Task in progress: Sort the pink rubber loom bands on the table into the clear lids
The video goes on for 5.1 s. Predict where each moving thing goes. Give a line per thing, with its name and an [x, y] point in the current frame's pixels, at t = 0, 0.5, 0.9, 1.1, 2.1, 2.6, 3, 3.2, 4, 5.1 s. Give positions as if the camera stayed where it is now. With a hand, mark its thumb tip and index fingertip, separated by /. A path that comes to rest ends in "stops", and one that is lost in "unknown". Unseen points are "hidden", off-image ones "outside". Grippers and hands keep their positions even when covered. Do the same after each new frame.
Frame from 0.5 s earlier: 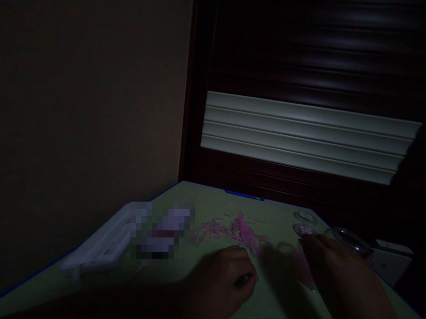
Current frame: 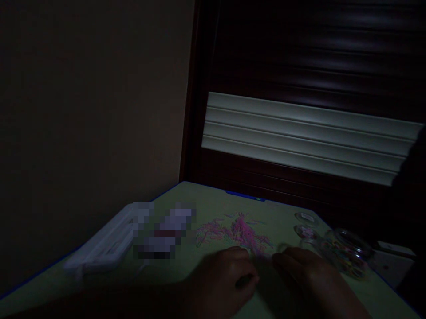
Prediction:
small pink rubber loom band: hidden hidden hidden hidden hidden hidden [230, 233] [240, 241] [259, 263] [262, 266]
left hand: [254, 280]/[256, 288] [234, 247]/[233, 254] [213, 224]/[214, 230] [213, 227]/[213, 232] [207, 229]/[211, 235] [208, 227]/[212, 234] [226, 237]/[227, 245] [235, 248]/[235, 257] [251, 272]/[254, 279] [252, 276]/[255, 282]
right hand: [289, 270]/[277, 274] [284, 281]/[271, 286] [282, 282]/[274, 288] [279, 281]/[272, 288] [282, 282]/[273, 288] [281, 280]/[273, 287] [283, 283]/[273, 289] [281, 280]/[273, 287] [284, 267]/[277, 276] [287, 278]/[270, 282]

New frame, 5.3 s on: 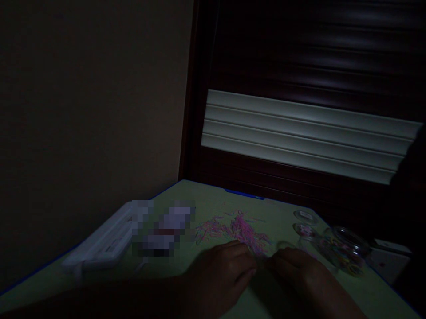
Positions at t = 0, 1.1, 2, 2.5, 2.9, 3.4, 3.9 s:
small pink rubber loom band: [262, 262] [320, 236] [315, 238] hidden hidden hidden hidden
left hand: [251, 272]/[254, 278] [250, 272]/[252, 280] [250, 270]/[253, 278] [250, 270]/[253, 278] [250, 271]/[251, 278] [241, 260]/[241, 269] [209, 223]/[209, 228]
right hand: [286, 273]/[270, 279] [336, 252]/[320, 247] [337, 257]/[315, 242] [335, 256]/[311, 237] [291, 267]/[273, 264] [281, 275]/[270, 280] [280, 277]/[272, 281]

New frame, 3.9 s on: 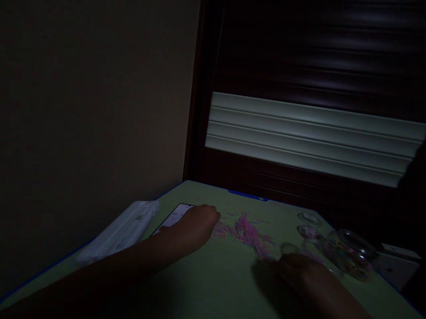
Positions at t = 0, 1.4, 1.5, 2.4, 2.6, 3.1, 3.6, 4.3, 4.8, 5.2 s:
small pink rubber loom band: hidden hidden hidden hidden hidden hidden hidden hidden [230, 226] [247, 252]
left hand: [213, 223]/[213, 229] [211, 228]/[208, 234] [210, 228]/[209, 234] [210, 229]/[211, 235] [211, 230]/[210, 234] [208, 231]/[212, 235] [212, 230]/[214, 235] [212, 229]/[215, 236] [223, 233]/[226, 242] [242, 254]/[247, 259]

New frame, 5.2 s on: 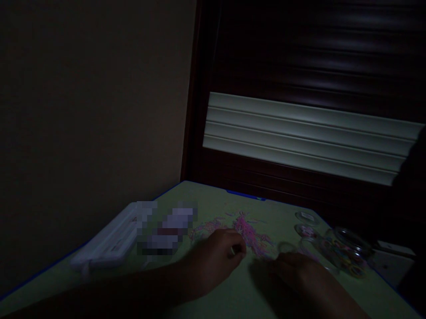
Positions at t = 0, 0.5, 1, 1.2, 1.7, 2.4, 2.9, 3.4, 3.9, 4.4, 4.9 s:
small pink rubber loom band: [245, 252] [259, 267] [260, 269] [260, 271] [267, 265] [284, 243] [312, 236] [314, 240] hidden hidden hidden
left hand: [240, 254]/[245, 259] [255, 272]/[257, 273] [253, 278]/[260, 278] [253, 279]/[260, 279] [254, 278]/[259, 279] [254, 278]/[259, 279] [254, 280]/[258, 282] [253, 279]/[257, 281] [254, 280]/[258, 282] [253, 278]/[258, 280] [240, 256]/[244, 262]
right hand: [278, 276]/[273, 282] [281, 277]/[269, 276] [277, 279]/[268, 280] [281, 284]/[268, 285] [281, 279]/[271, 282] [296, 254]/[283, 249] [326, 254]/[312, 243] [331, 254]/[317, 250] [322, 253]/[309, 241] [282, 276]/[274, 281] [283, 275]/[276, 283]

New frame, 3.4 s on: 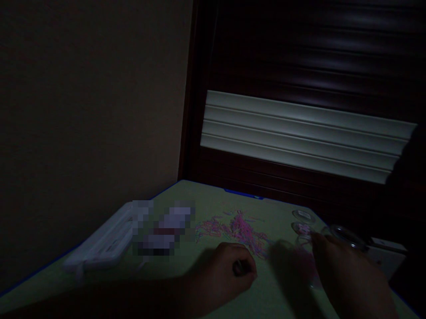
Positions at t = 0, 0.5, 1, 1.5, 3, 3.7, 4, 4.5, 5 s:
small pink rubber loom band: hidden hidden hidden hidden hidden hidden [214, 221] [243, 251] [256, 263]
left hand: [251, 277]/[254, 279] [252, 278]/[256, 280] [251, 276]/[255, 278] [237, 255]/[242, 260] [197, 231]/[196, 237] [201, 228]/[200, 235] [205, 229]/[205, 236] [235, 262]/[240, 269] [254, 268]/[256, 268]
right hand: [327, 251]/[314, 248] [319, 250]/[306, 239] [279, 273]/[272, 278] [280, 273]/[273, 280] [277, 274]/[273, 283] [277, 273]/[274, 283] [277, 273]/[273, 282] [279, 276]/[276, 286] [278, 272]/[270, 277]

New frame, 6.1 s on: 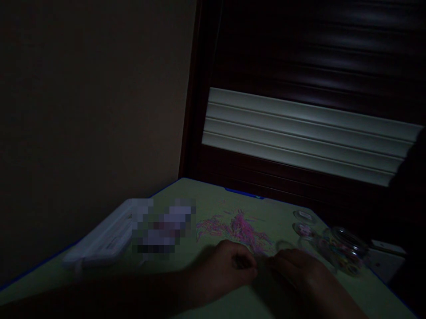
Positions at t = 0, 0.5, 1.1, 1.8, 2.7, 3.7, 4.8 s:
small pink rubber loom band: [262, 266] [292, 240] [315, 239] hidden hidden hidden hidden
left hand: [256, 274]/[257, 274] [255, 273]/[257, 276] [254, 273]/[255, 275] [256, 275]/[257, 278] [243, 268]/[245, 273] [194, 230]/[197, 234] [208, 235]/[209, 240]
right hand: [282, 275]/[271, 279] [310, 257]/[289, 243] [335, 256]/[315, 241] [315, 253]/[300, 243] [281, 275]/[274, 282] stops

